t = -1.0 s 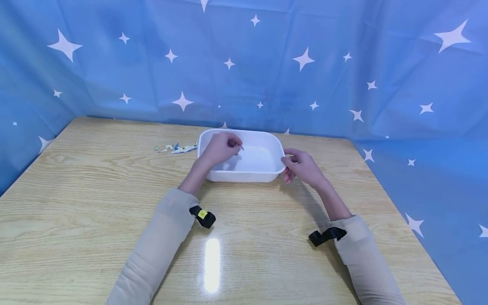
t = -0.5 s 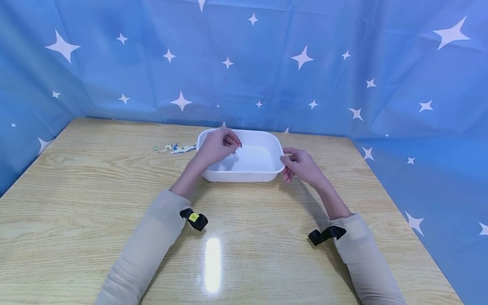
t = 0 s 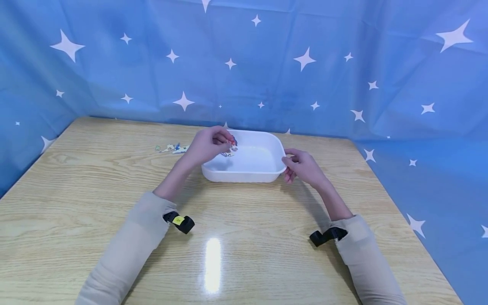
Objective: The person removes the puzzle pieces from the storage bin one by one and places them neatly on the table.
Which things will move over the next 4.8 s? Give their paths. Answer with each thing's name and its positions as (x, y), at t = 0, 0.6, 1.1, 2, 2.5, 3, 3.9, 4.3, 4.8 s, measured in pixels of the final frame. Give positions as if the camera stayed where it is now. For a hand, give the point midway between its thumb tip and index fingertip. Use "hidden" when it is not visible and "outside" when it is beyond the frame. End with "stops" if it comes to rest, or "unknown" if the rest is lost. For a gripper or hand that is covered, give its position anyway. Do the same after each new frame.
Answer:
red and blue puzzle piece: (233, 142) (213, 135) (194, 130) (154, 136) (147, 145) stops
left hand: (237, 143) (215, 137) (196, 133) (156, 137) (148, 146) (147, 147) (173, 134) (197, 133) (222, 138)

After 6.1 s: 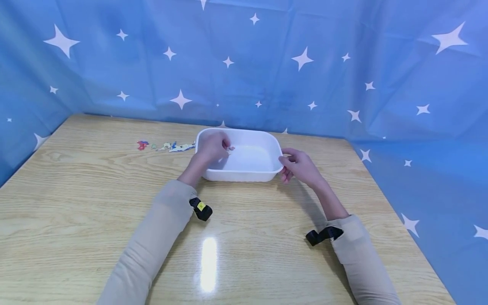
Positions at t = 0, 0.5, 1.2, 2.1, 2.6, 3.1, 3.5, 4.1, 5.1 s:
white and yellow puzzle piece: (228, 152) (229, 153) (237, 150) (238, 140) (212, 130) (192, 129) (167, 131) (137, 138) (130, 146)
left hand: (232, 151) (232, 154) (243, 152) (241, 138) (214, 129) (194, 128) (168, 131) (138, 138) (128, 144)

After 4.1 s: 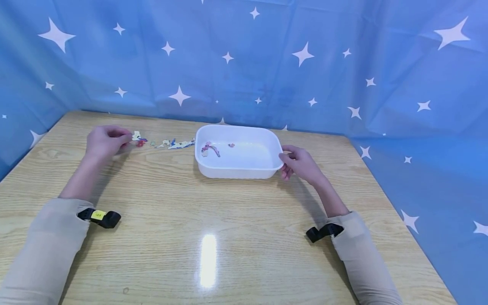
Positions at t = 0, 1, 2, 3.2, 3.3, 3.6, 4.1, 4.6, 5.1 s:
white and yellow puzzle piece: (136, 136) (128, 144) hidden (129, 143) stops
left hand: (136, 136) (126, 141) (163, 124) (229, 135) (232, 134) (239, 135) (242, 137) (241, 146) (238, 147)

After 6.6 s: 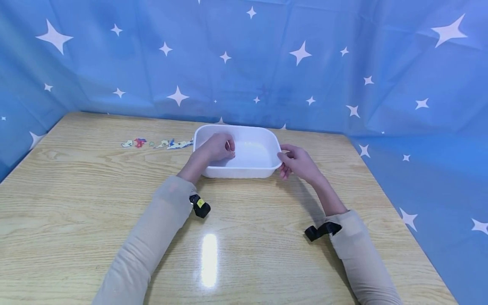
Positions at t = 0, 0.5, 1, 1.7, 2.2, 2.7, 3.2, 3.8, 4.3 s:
tiny pink puzzle piece: hidden (235, 150) (238, 144) (219, 138) (193, 141) (186, 154) (185, 163) stops
left hand: (239, 154) (241, 150) (243, 144) (224, 140) (198, 141) (190, 155) (190, 163) (189, 158) (191, 145)

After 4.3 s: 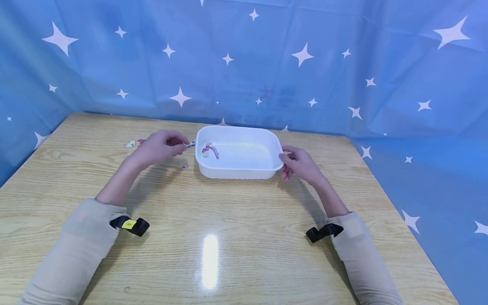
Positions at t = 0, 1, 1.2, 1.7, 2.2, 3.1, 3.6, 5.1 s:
long curved purple puzzle piece: (214, 150) (214, 150) hidden hidden hidden (227, 160) (230, 160) (237, 142)
left hand: (193, 146) (233, 140) (235, 142) (234, 146) (237, 149) (232, 157) (235, 160) (240, 144)

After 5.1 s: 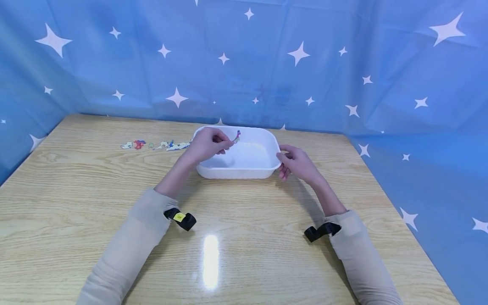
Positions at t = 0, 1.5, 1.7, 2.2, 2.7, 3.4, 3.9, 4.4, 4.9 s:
long curved purple puzzle piece: (233, 141) (177, 153) (173, 158) (168, 163) stops
left hand: (237, 144) (177, 155) (173, 159) (167, 165) (168, 156) (180, 143) (203, 137) (228, 141) (231, 143)

